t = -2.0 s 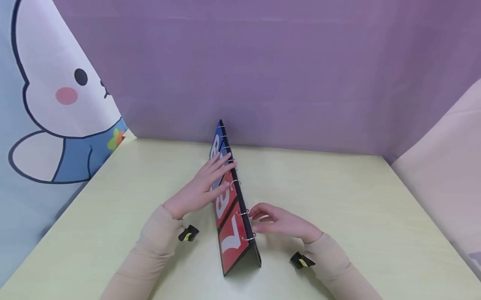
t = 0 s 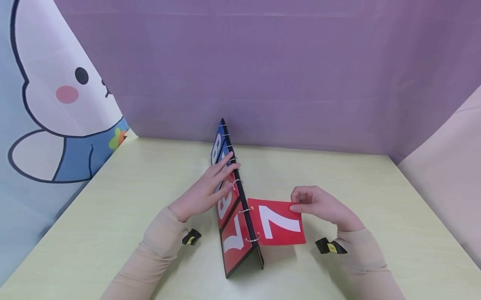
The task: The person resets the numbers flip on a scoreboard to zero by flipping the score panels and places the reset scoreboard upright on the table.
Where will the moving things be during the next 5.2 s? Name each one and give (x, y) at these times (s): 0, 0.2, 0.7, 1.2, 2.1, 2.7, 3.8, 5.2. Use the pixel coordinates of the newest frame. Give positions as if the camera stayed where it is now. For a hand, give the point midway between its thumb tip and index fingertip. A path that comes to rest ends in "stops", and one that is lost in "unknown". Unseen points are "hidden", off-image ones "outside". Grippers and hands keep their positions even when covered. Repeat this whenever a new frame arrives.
red 7/8 score card: (277, 223) (281, 221) (292, 210) (290, 204) (286, 193) (203, 232) (231, 242) (233, 241)
right hand: (290, 209) (294, 201) (316, 183) unknown

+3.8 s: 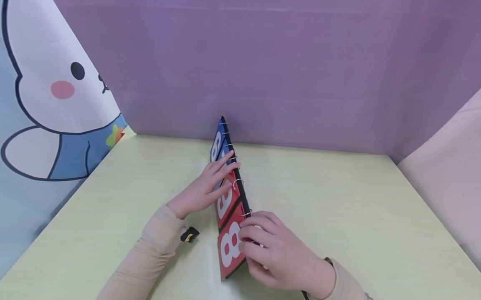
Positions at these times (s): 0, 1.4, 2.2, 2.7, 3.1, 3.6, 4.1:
red 8/9 score card: hidden hidden hidden (260, 235) (266, 233) (272, 228) (274, 228)
right hand: (244, 254) (250, 219) (253, 226) (255, 226) (263, 226) (275, 219) (280, 219)

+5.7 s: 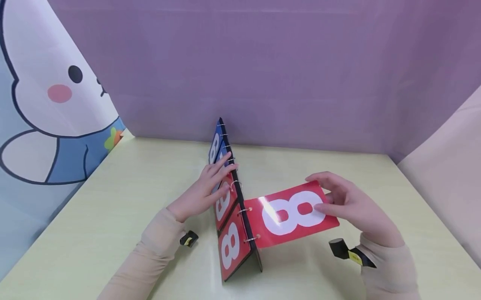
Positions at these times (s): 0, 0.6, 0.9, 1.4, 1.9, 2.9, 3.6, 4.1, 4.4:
red 8/9 score card: (290, 214) (291, 202) (288, 200) (281, 197) (201, 234) (205, 241) (230, 244) stops
right hand: (308, 194) (318, 193) (288, 211) (264, 222) (245, 241) (232, 256) (237, 260) (241, 249) (273, 206)

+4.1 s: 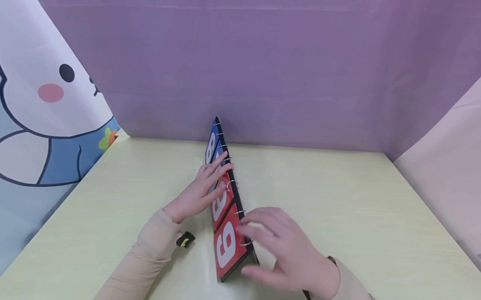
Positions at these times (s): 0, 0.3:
right hand: (237, 249) (269, 205)

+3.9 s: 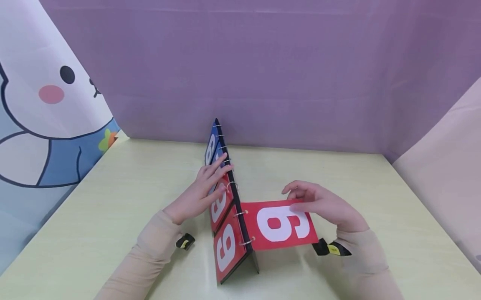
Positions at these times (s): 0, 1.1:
red 9/0 score card: (280, 224) (289, 212)
right hand: (285, 202) (319, 184)

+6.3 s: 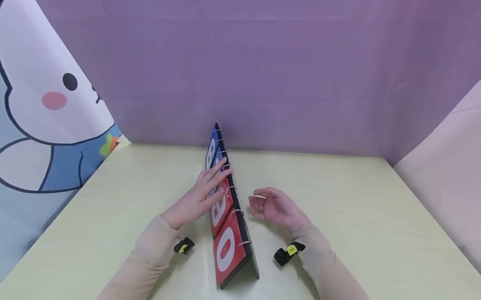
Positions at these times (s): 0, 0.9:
left hand: (227, 179) (240, 252)
right hand: (255, 192) (243, 194)

